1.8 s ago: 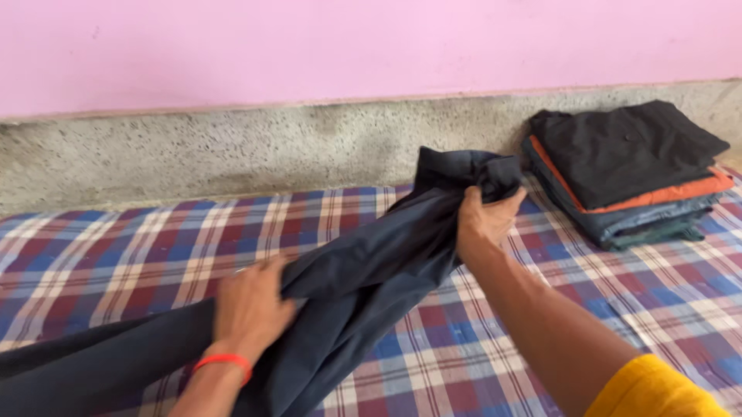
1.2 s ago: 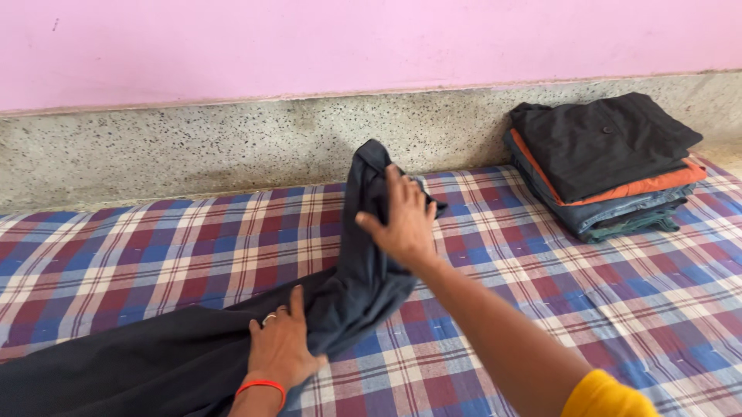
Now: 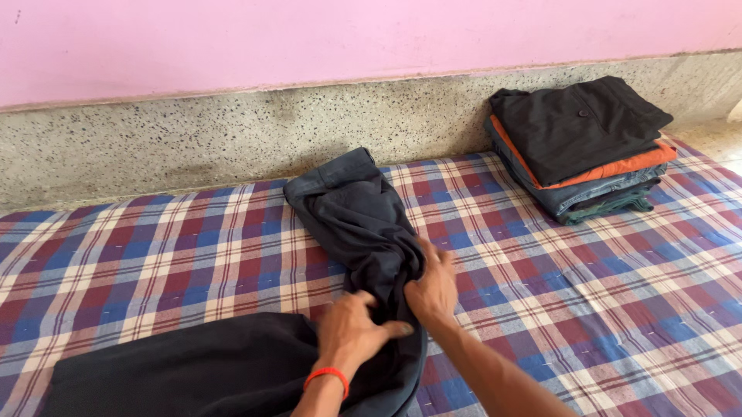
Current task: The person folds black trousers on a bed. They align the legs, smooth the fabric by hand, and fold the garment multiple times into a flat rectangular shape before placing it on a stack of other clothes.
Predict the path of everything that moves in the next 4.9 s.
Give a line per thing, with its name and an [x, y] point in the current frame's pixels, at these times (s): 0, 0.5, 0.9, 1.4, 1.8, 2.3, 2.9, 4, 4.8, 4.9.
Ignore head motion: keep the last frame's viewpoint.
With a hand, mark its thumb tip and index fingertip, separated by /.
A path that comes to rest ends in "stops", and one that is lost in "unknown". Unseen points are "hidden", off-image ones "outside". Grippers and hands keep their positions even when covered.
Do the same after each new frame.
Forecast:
dark grey-black trousers: [377, 295] [343, 341] [338, 354] [343, 363] [342, 369] [341, 358] [388, 329] [421, 299] [496, 270] [490, 265]
left hand: [406, 336]/[369, 308] [308, 336]/[284, 332] [309, 341]/[295, 328] [322, 358]/[310, 338] [328, 370]/[311, 363] [324, 389]/[310, 370] [417, 382]/[401, 348] [379, 312]/[374, 300] [320, 343]/[336, 291] [319, 325]/[339, 298]
right hand: [418, 284]/[417, 240] [312, 360]/[374, 291] [358, 373]/[350, 306] [361, 371]/[346, 307] [358, 361]/[347, 310] outside/[340, 357] [427, 337]/[415, 328] [520, 325]/[490, 323] [483, 340]/[474, 269] [485, 323]/[478, 268]

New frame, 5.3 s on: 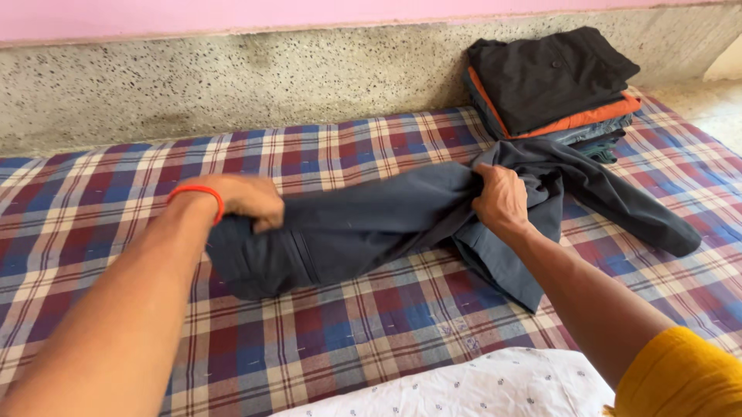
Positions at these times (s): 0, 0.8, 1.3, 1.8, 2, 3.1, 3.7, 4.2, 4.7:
dark grey-black trousers: [458, 199] [447, 189] [437, 194] [447, 204] [430, 180] [433, 176] [428, 173] [433, 181] [428, 198]
left hand: [261, 226]/[257, 225] [304, 276]/[295, 222] [288, 238]/[297, 238] [277, 267]/[283, 244] [247, 172]/[261, 149] [283, 255]/[293, 228] [284, 238]/[287, 230] [305, 213]/[311, 213] [282, 298]/[270, 308]
right hand: [483, 198]/[476, 174] [389, 258]/[364, 214] [385, 233]/[381, 225] [395, 244]/[408, 234] [379, 149]/[392, 143] [369, 245]/[346, 205] [369, 237]/[359, 230] [394, 201]/[387, 194] [378, 270]/[397, 273]

